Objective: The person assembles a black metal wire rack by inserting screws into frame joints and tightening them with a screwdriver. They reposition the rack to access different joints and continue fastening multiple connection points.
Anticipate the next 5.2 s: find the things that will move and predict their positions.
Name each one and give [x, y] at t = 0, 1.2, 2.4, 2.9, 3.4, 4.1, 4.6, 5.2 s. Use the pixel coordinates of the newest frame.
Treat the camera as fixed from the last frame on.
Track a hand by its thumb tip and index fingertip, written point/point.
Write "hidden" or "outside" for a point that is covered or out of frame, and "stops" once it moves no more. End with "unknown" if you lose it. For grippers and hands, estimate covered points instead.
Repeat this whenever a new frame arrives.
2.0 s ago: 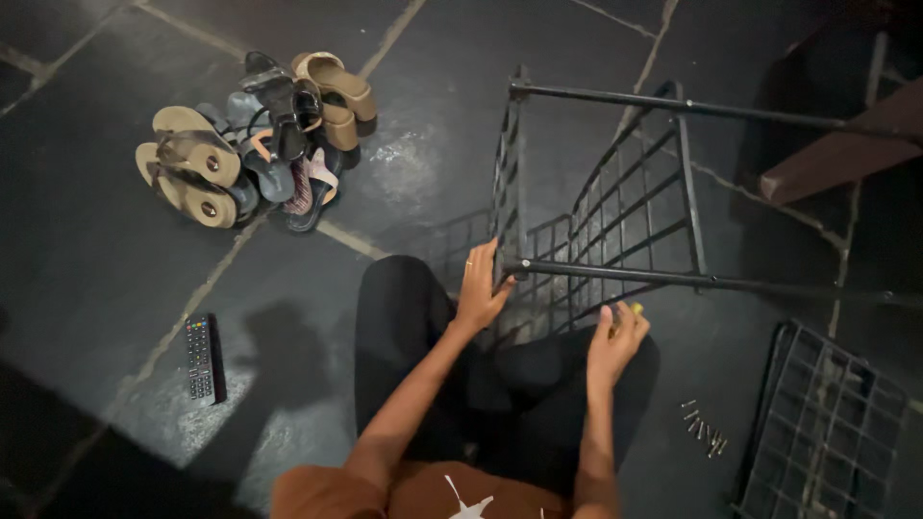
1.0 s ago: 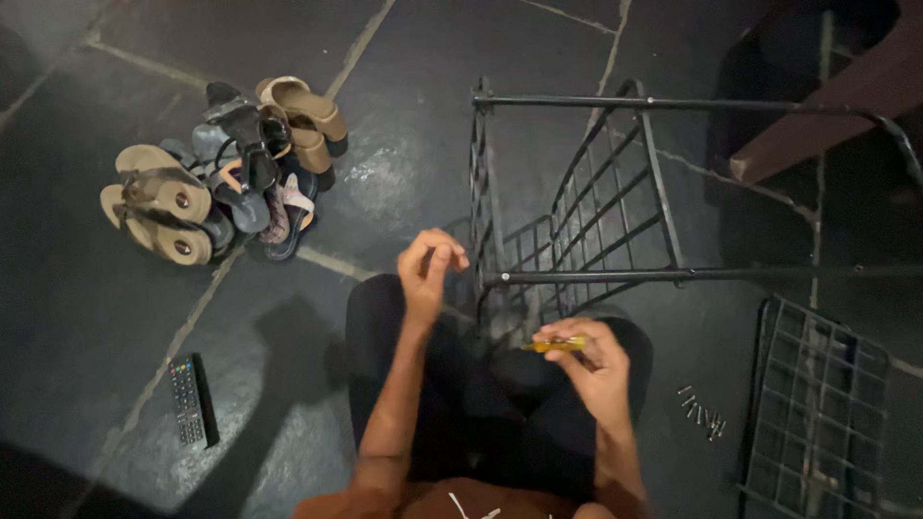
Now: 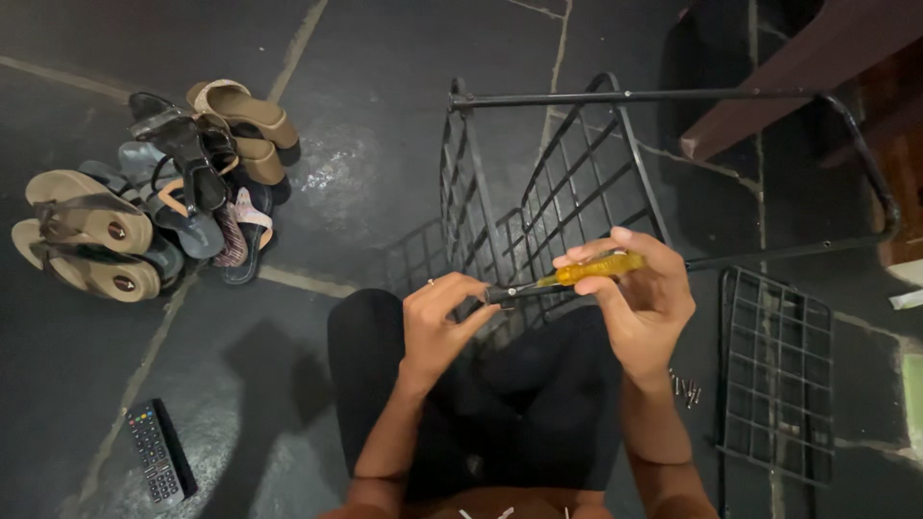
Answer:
yellow-handled screwdriver: [584, 271] [558, 259] [554, 245] [556, 255] [557, 251] [557, 250] [551, 252] [568, 257]
right hand: [584, 274]/[616, 229] [544, 272]/[563, 222] [558, 250]/[572, 198] [575, 247]/[575, 232] [552, 257]/[578, 224] [553, 242]/[586, 216] [558, 246]/[578, 215] [560, 243]/[599, 222]

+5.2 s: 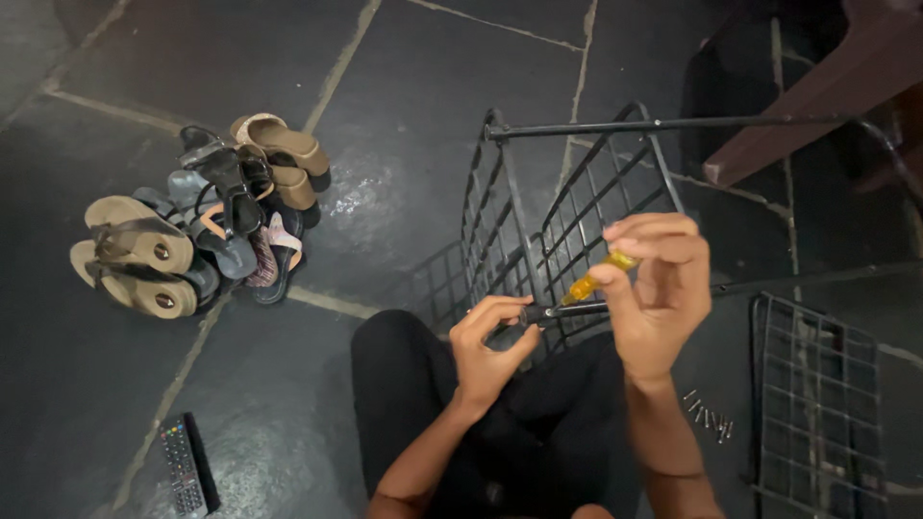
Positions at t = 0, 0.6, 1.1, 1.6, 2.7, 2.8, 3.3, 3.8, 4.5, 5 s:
right hand: [588, 264]/[625, 243] [585, 289]/[618, 253] [610, 267]/[596, 251] [615, 260]/[603, 245] [597, 276]/[613, 259] [606, 274]/[608, 257] [595, 271]/[613, 252] [598, 284]/[605, 252] [627, 260]/[617, 239] [580, 277]/[607, 257]

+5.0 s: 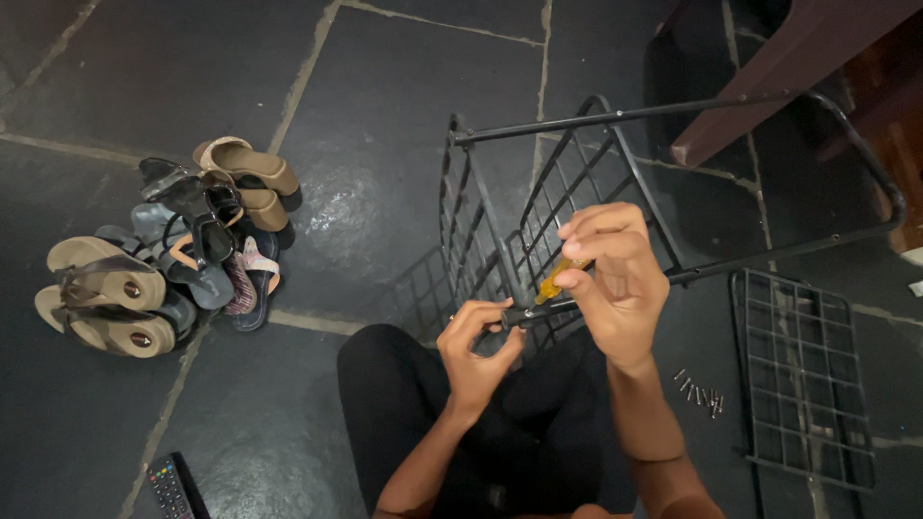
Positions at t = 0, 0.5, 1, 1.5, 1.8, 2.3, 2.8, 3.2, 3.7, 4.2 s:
yellow-handled screwdriver: [555, 278] [560, 272] [561, 269] [550, 290] [557, 275] [557, 275] [563, 267] [559, 277] [565, 270] [572, 271]
right hand: [550, 274]/[572, 251] [579, 258]/[573, 238] [544, 291]/[575, 240] [556, 291]/[554, 271] [575, 276]/[555, 246] [574, 264]/[570, 244] [555, 281]/[580, 243] [573, 272]/[583, 260] [563, 264]/[578, 233] [579, 270]/[595, 240]

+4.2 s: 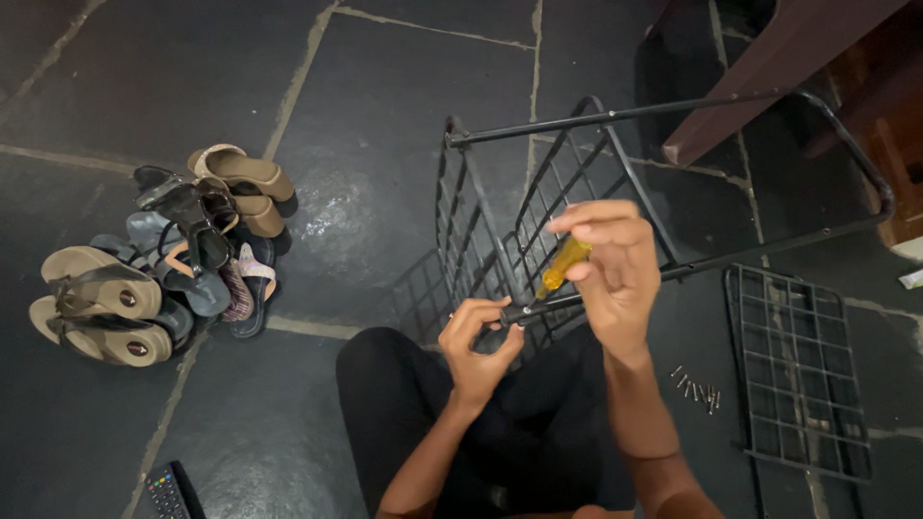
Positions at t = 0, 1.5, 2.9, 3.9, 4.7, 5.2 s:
right hand: [569, 264]/[584, 235] [556, 274]/[575, 251] [587, 255]/[599, 240] [565, 282]/[589, 252] [561, 269]/[603, 248] [597, 255]/[598, 237]

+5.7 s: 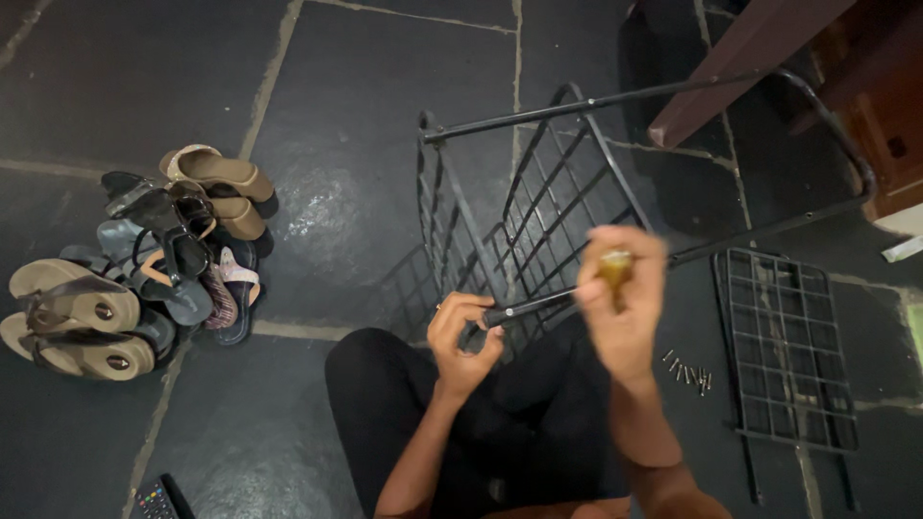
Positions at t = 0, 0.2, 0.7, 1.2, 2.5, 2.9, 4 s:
yellow-handled screwdriver: [616, 274] [543, 308] [526, 337] [614, 335] [615, 409] [615, 389] [615, 374]
small silver screw: [509, 311] [509, 311] [497, 312] [571, 313] [561, 384] [570, 355] hidden
left hand: [498, 325]/[481, 323] [496, 326]/[479, 322] [492, 327]/[478, 319] [491, 329]/[471, 321] [557, 381]/[549, 372] [568, 364]/[564, 350] [562, 360]/[562, 347]
right hand: [583, 276]/[601, 231] [513, 323]/[515, 294] [507, 325]/[504, 305] [589, 300]/[591, 295] [579, 376]/[577, 368] [585, 354]/[583, 350] [603, 345]/[575, 366]

